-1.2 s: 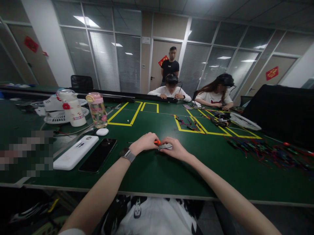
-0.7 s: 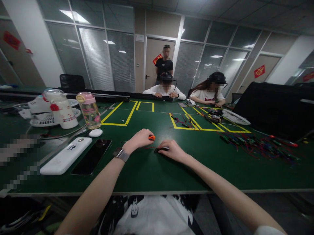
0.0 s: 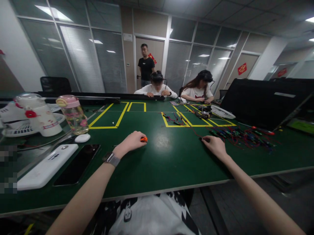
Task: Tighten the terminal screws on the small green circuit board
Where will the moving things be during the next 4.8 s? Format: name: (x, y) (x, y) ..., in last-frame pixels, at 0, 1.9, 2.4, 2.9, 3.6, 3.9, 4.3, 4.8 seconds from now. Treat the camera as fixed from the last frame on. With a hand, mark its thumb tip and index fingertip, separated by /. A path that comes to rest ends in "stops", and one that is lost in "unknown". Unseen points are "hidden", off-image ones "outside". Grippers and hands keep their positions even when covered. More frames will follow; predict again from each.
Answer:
orange and black screwdriver: (143, 139) (148, 136) (142, 136) (129, 137) (152, 138) (148, 135) stops
small green circuit board with wires: (202, 139) (209, 132) stops
small green circuit board with wires: (178, 123) (178, 123) (167, 134) (161, 140) (149, 152) (146, 153) stops
left hand: (146, 143)/(146, 142) (161, 134)/(160, 143) unknown
right hand: (203, 140)/(202, 139) (179, 125)/(179, 125) (170, 134)/(169, 134) (153, 152)/(151, 152) (150, 154)/(149, 156) (149, 154)/(148, 155) stops

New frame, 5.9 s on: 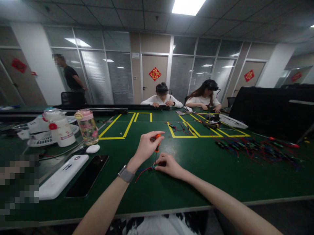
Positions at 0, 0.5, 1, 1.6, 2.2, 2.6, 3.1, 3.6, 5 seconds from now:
left hand: (164, 137)/(165, 134) (162, 138)/(164, 136) (155, 134)/(161, 132) (156, 134)/(161, 133) (161, 140)/(160, 137) (157, 135)/(161, 131) (157, 134)/(161, 131) (155, 133)/(160, 129) (160, 138)/(161, 136)

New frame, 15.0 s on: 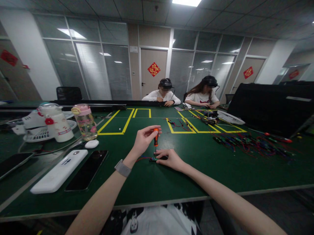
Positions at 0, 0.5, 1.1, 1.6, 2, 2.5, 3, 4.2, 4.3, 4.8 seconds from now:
left hand: (159, 131)/(160, 127) (157, 130)/(162, 126) (157, 131)/(162, 125) (159, 133)/(164, 129) (162, 135)/(165, 131) (160, 134)/(165, 127) (160, 134)/(167, 129) (159, 132)/(165, 129) stops

